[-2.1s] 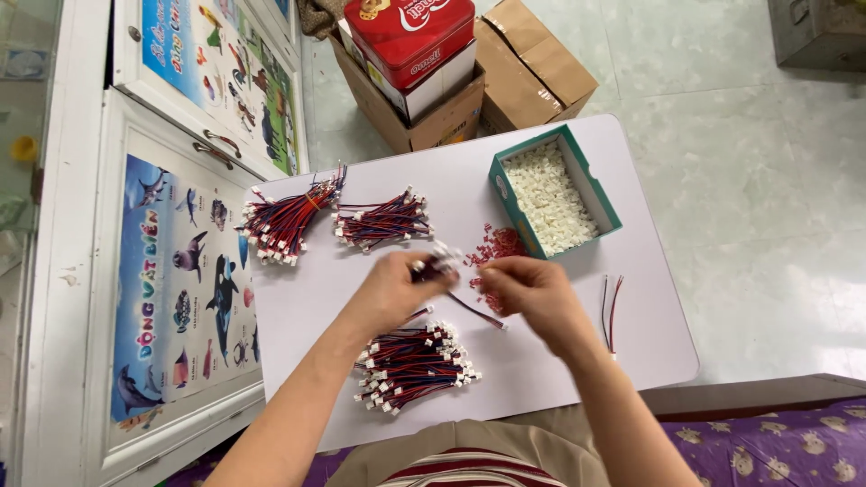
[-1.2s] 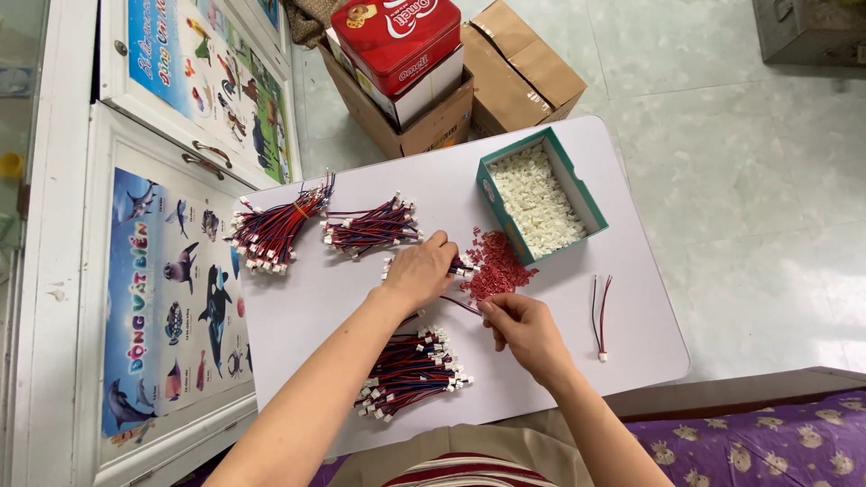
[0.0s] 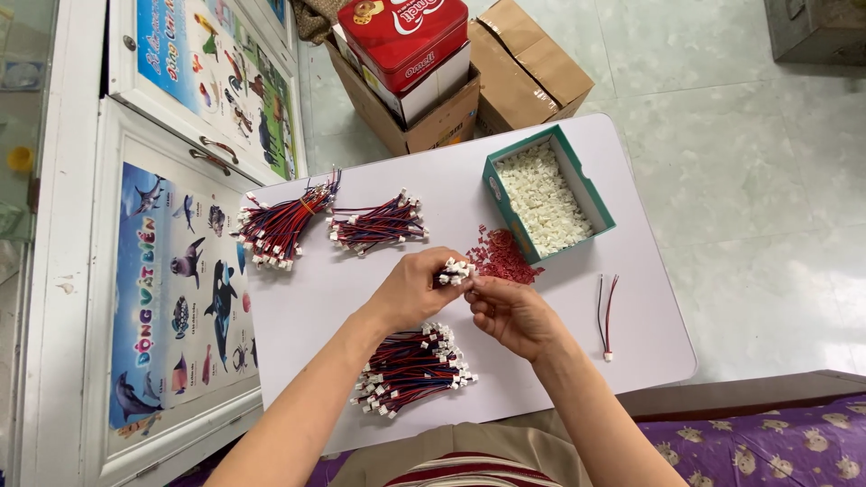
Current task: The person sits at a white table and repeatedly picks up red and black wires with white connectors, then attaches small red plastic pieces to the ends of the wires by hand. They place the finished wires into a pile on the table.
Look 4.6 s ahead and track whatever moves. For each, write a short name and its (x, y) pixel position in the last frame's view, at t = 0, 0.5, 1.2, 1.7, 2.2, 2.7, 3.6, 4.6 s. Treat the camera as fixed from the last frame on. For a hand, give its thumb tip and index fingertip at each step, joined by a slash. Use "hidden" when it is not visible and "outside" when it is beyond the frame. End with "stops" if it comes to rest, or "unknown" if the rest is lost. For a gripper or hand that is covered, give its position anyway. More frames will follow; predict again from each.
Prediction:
bunch of wires with white connectors: (444, 276) (432, 276) (427, 268) (440, 249) (441, 253) (434, 272) (429, 285) (456, 241)
red and black connector wire: hidden hidden hidden (412, 321) (434, 302) hidden hidden hidden
left hand: (468, 286)/(467, 275) (456, 286)/(460, 275) (455, 287)/(450, 273) (455, 261)/(445, 250) (459, 266)/(452, 261) (455, 289)/(455, 281) (459, 296)/(461, 290) (462, 251)/(458, 242)
right hand: (482, 280)/(473, 283) (477, 278)/(480, 264) (458, 282)/(451, 290) (445, 321)/(442, 315) (468, 295)/(462, 295) (469, 290)/(471, 278) (470, 293)/(461, 298) (461, 312)/(462, 303)

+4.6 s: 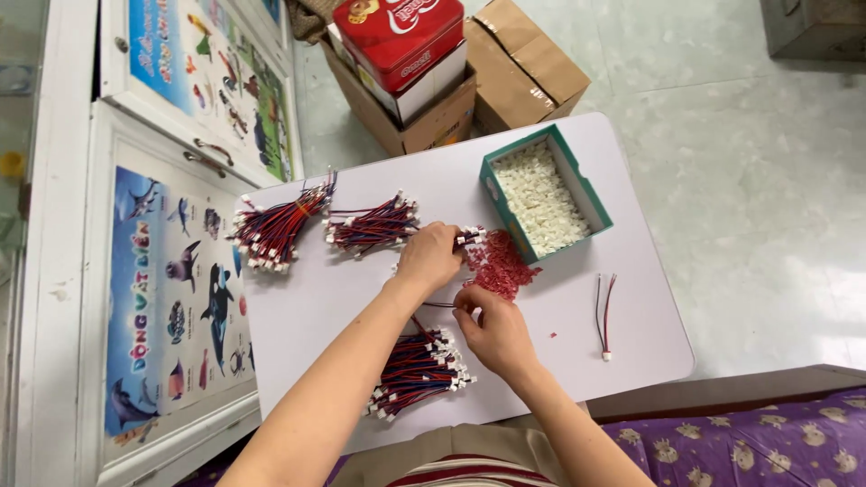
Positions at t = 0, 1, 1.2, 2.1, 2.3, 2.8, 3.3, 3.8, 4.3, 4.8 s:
bunch of wires with white connectors: (453, 241) (443, 285) (437, 288) (403, 255) (436, 251) (457, 250) (431, 279) (425, 292) (418, 281) (430, 251)
red and black connector wire: hidden hidden hidden (411, 312) (420, 316) (452, 303) hidden hidden hidden hidden
left hand: (459, 251)/(455, 242) (459, 293)/(449, 289) (456, 293)/(436, 297) (419, 261)/(417, 265) (450, 260)/(439, 256) (458, 261)/(451, 253) (454, 290)/(447, 285) (452, 299)/(451, 287) (444, 302)/(440, 292) (439, 261)/(432, 253)
right hand: (458, 313)/(459, 303) (474, 292)/(480, 277) (470, 294)/(463, 300) (425, 340)/(438, 330) (435, 339)/(440, 335) (467, 312)/(467, 300) (466, 294)/(473, 281) (461, 293)/(454, 303) (449, 299)/(441, 305) (441, 341)/(449, 338)

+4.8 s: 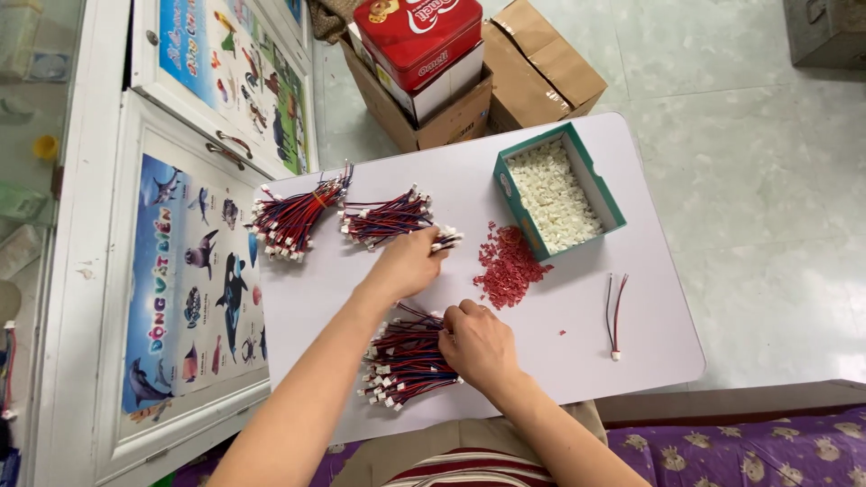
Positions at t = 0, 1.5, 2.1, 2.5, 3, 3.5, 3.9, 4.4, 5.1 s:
bunch of wires with white connectors: (437, 243) (437, 282) (433, 290) (432, 271) (454, 254) (448, 253) (457, 264) (443, 287) (436, 290)
left hand: (445, 253)/(439, 246) (447, 295)/(455, 274) (446, 296)/(452, 285) (453, 286)/(452, 278) (469, 271)/(458, 257) (453, 265)/(445, 253) (451, 274)/(449, 261) (465, 297)/(458, 283) (454, 300)/(452, 290)
right hand: (445, 333)/(453, 329) (474, 284)/(474, 272) (464, 287)/(457, 295) (459, 282)/(452, 292) (471, 329)/(470, 329) (475, 322)/(470, 319) (471, 306)/(467, 310) (479, 288)/(474, 292) (468, 295)/(464, 303)

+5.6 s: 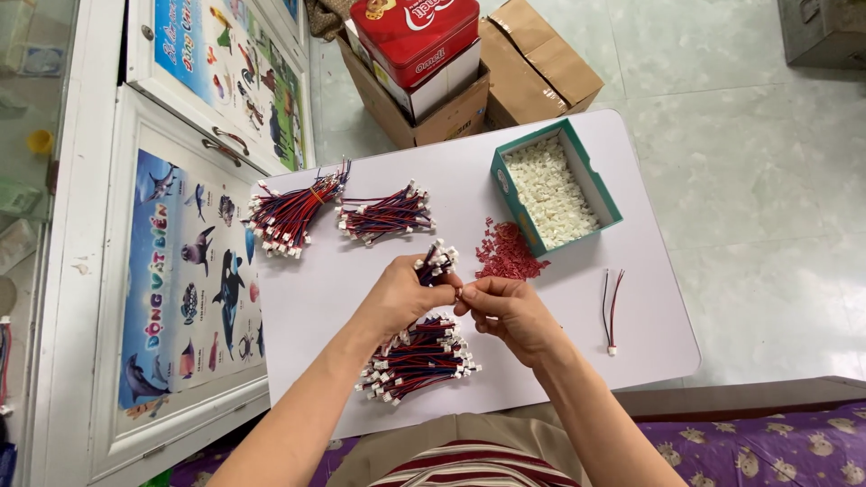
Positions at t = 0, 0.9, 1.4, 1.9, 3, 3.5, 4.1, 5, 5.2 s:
bunch of wires with white connectors: (432, 268) (457, 249) (454, 251) (443, 275) (437, 289) (434, 272) (447, 284) (439, 284) (431, 280)
left hand: (456, 294)/(454, 291) (448, 257)/(449, 249) (455, 263)/(447, 251) (470, 283)/(459, 276) (443, 302)/(451, 287) (456, 296)/(446, 286) stops
right hand: (468, 289)/(466, 299) (469, 312)/(473, 309) (469, 301)/(459, 297) (479, 282)/(473, 286) (464, 293)/(459, 300) (461, 293)/(457, 300) (455, 333)/(459, 329) (468, 288)/(473, 273) (469, 283)/(470, 268)

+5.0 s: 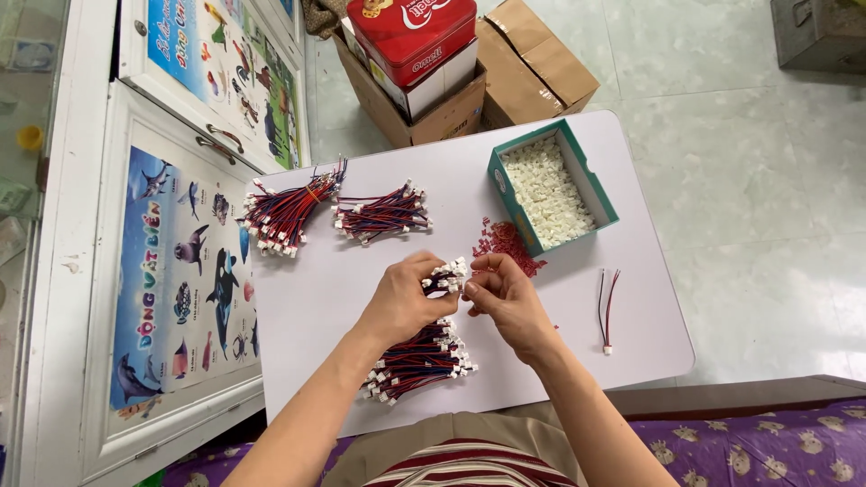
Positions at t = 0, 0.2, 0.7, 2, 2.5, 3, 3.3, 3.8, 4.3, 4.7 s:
bunch of wires with white connectors: (440, 280) (432, 276) (432, 278) (449, 262) (445, 278) (448, 279) (440, 271) (443, 249) (454, 255) (449, 254)
left hand: (456, 295)/(451, 276) (453, 290)/(448, 279) (458, 284)/(453, 285) (462, 279)/(456, 267) (459, 290)/(452, 278) (467, 291)/(449, 288) (462, 285)/(464, 282) (454, 263)/(444, 256) (456, 269)/(450, 256) (463, 268)/(449, 260)
right hand: (468, 284)/(473, 269) (470, 279)/(470, 264) (471, 274)/(458, 286) (472, 315)/(467, 308) (476, 287)/(479, 269) (481, 283)/(477, 293) (476, 283)/(471, 290) (460, 313)/(462, 309) (485, 298)/(482, 303) (490, 288)/(487, 298)

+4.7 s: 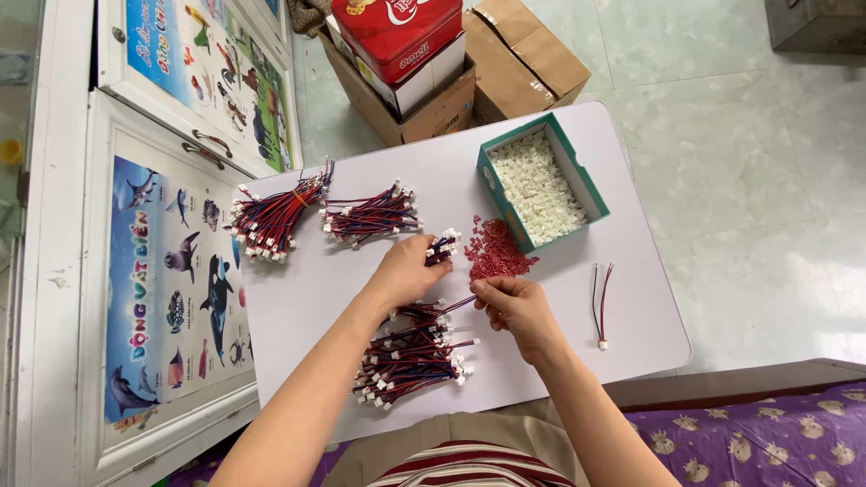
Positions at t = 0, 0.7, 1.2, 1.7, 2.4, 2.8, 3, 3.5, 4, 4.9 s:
bunch of wires with white connectors: (436, 252) (436, 271) (434, 275) (434, 278) (406, 250) (448, 258) (437, 254) (444, 265) (439, 271) (425, 264)
left hand: (451, 265)/(437, 258) (462, 281)/(457, 274) (454, 290)/(451, 283) (459, 289)/(450, 286) (424, 262)/(420, 267) (451, 271)/(440, 262) (449, 269)/(436, 261) (467, 278)/(457, 270) (456, 283)/(452, 267) (445, 282)/(440, 282)
right hand: (478, 284)/(476, 294) (474, 279)/(464, 284) (472, 278)/(468, 291) (469, 280)/(461, 290) (469, 311)/(469, 301) (478, 333)/(479, 325) (479, 313)/(472, 308) (480, 268)/(475, 273) (473, 274)/(470, 268) (453, 276)/(449, 283)

